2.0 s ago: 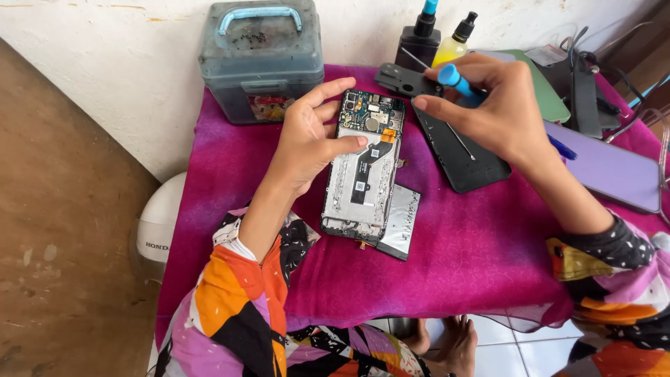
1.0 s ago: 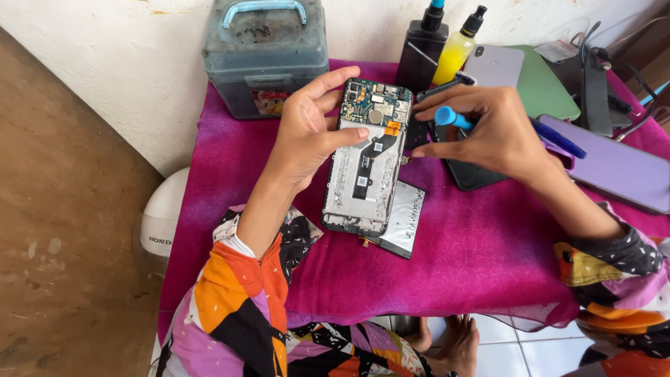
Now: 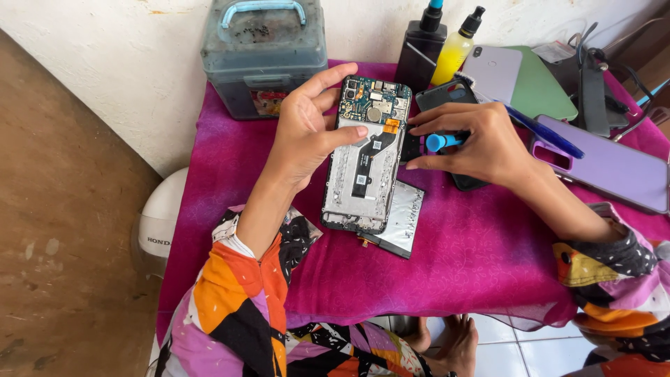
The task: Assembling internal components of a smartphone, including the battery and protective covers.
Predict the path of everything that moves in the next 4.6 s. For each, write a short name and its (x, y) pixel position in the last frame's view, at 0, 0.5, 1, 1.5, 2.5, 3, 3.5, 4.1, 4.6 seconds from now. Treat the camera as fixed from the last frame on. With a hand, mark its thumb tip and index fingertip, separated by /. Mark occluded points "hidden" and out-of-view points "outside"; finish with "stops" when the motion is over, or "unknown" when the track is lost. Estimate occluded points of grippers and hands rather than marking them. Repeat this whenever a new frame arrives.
opened smartphone chassis: (367, 154) (366, 153) (367, 155) (370, 157) (370, 159) (366, 153) (362, 146) (344, 132) (344, 135)
blue screwdriver: (448, 141) (437, 152) (462, 123) (448, 154) (528, 63) (491, 73) (489, 72) (456, 129) (407, 205)
black plastic motherboard cover: (412, 148) (411, 164) stops
left hand: (370, 133)/(358, 67) (371, 133)/(357, 67) (372, 133)/(357, 67) (377, 132)/(373, 87) (371, 116)/(377, 88) (364, 110)/(369, 82) (347, 99)/(344, 69) (297, 65)/(346, 69) (299, 64)/(341, 65)
right hand: (409, 169)/(413, 136) (407, 185)/(409, 151) (428, 121)/(427, 85) (415, 145)/(407, 107) (546, 20)/(512, 48) (492, 52)/(485, 66) (476, 66)/(468, 100) (425, 167)/(423, 150) (428, 233)/(387, 208)

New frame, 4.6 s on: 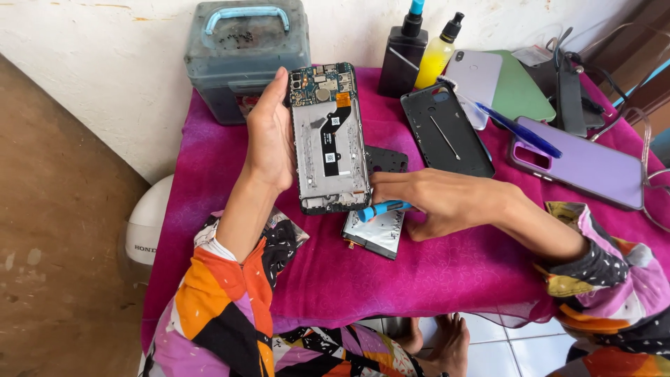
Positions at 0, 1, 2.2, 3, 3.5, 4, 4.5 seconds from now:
opened smartphone chassis: (329, 138) (345, 138) (361, 154) (361, 160) (362, 156) (363, 155) (379, 147)
blue screwdriver: (394, 206) (479, 118) (422, 132) (416, 145) (415, 139) (410, 144) (429, 131)
phone battery: (375, 226) (418, 152) (372, 147) (366, 161) (369, 166) (367, 168) (382, 162)
left hand: (282, 70)/(325, 70) (306, 78)/(315, 56) (340, 96)/(341, 94) (335, 116)/(344, 101) (335, 104)/(343, 93) (338, 101)/(347, 91) (368, 129)/(376, 92)
right hand: (415, 234)/(374, 210) (442, 147)/(419, 130) (389, 158)/(387, 97) (385, 169)/(379, 109) (378, 171)/(380, 114) (380, 173)/(385, 111) (396, 162)/(399, 127)

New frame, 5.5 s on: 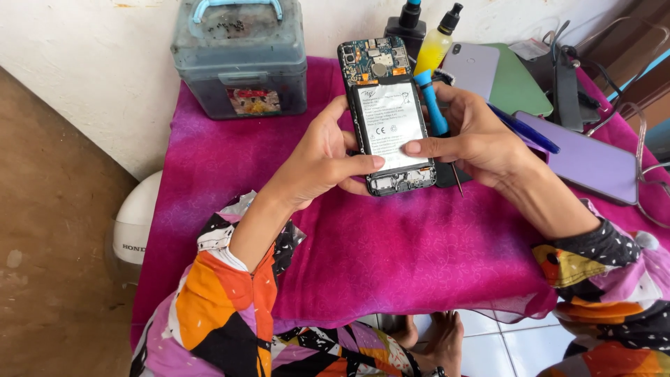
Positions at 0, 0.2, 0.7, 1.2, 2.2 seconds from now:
opened smartphone chassis: (386, 116) (385, 115) (393, 124) (399, 135) (383, 146)
blue screwdriver: (437, 117) (435, 118) (438, 129) (453, 109) (432, 126)
phone battery: (392, 127) (390, 127) (396, 136) (400, 149) (383, 167)
left hand: (388, 165)/(378, 97) (393, 171)/(375, 98) (402, 145)/(389, 126) (399, 134)/(398, 127) (369, 106)/(374, 118)
right hand: (394, 152)/(398, 104) (394, 151)/(403, 111) (388, 180)/(398, 146) (403, 127)/(417, 128) (393, 147)/(401, 139)

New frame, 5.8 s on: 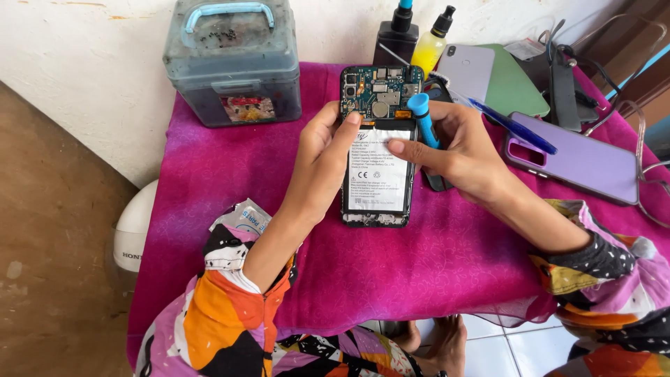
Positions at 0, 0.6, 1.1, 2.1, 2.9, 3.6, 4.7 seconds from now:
opened smartphone chassis: (379, 146) (368, 155) (377, 146) (358, 144) (335, 130) (346, 136) (365, 159)
blue screwdriver: (428, 131) (418, 136) (434, 119) (484, 56) (434, 86) (471, 84) (433, 120)
black plastic motherboard cover: hidden hidden hidden (389, 167) (389, 167) (418, 72) (371, 110)
phone battery: (378, 169) (367, 176) (375, 162) (359, 156) (337, 142) (346, 149) (365, 173)
left hand: (358, 111)/(374, 111) (354, 117)/(362, 113) (392, 155)/(378, 112) (372, 180)/(358, 114) (353, 162)/(336, 103) (360, 172)/(350, 109) (374, 192)/(372, 126)
right hand: (379, 148)/(399, 146) (374, 155)/(390, 147) (394, 133)/(405, 134) (491, 31)/(480, 49) (413, 108)/(425, 119) (427, 109)/(438, 68) (388, 137)/(390, 92)

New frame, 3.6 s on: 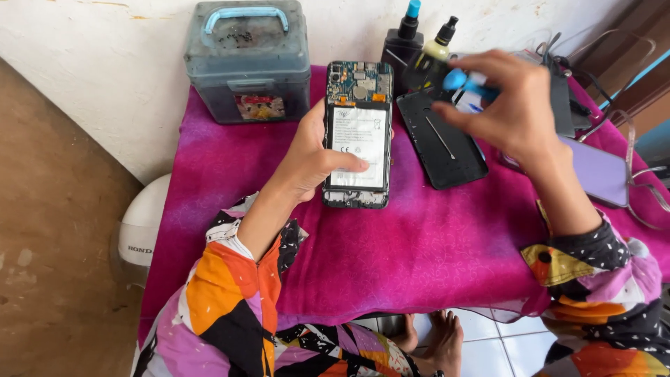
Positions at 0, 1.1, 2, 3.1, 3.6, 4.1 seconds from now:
opened smartphone chassis: (358, 134) (374, 157) (325, 117) (355, 144) (371, 159) (376, 162)
blue screwdriver: (476, 88) (441, 121) (446, 131) (420, 150) (436, 115) (427, 122)
black plastic motherboard cover: (427, 75) (385, 109) (397, 143) (403, 200) stops
phone battery: (358, 147) (374, 170) (325, 128) (354, 155) (371, 171) (375, 174)
small round fingerprint sensor: hidden hidden (385, 164) hidden (391, 121) (390, 122)
left hand: (371, 168)/(362, 109) (383, 188)/(382, 126) (336, 140)/(333, 91) (362, 169)/(363, 113) (374, 183)/(380, 129) (387, 177)/(388, 131)
right hand: (434, 111)/(446, 73) (398, 136)/(401, 94) (408, 162)/(414, 137) (404, 156)/(397, 150) (392, 121)/(399, 110) (393, 124)/(397, 118)

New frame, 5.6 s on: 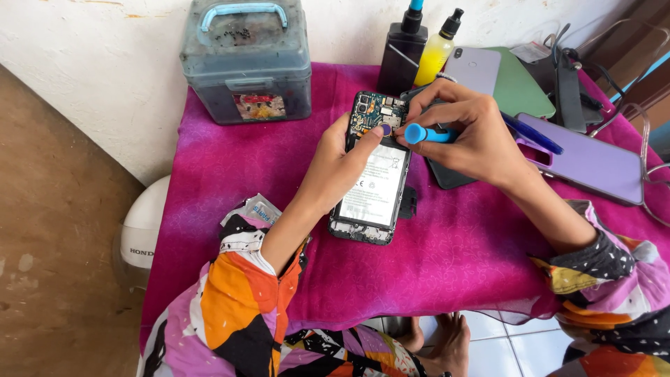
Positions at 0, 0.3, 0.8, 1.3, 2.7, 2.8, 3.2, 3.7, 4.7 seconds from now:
blue screwdriver: (435, 136) (434, 137) (429, 135) (443, 113) (432, 113) stops
left hand: (381, 129)/(383, 125) (379, 128)/(383, 123) (380, 127)/(382, 123) (383, 129)/(385, 125) (388, 126)/(386, 135) stops
right hand: (399, 139)/(405, 140) (396, 140)/(402, 143) (397, 138)/(401, 137) (404, 126)/(408, 111) (391, 133)/(398, 110) (390, 135)/(398, 110) (393, 134)/(402, 112) (397, 133)/(411, 114) (395, 134)/(405, 113)

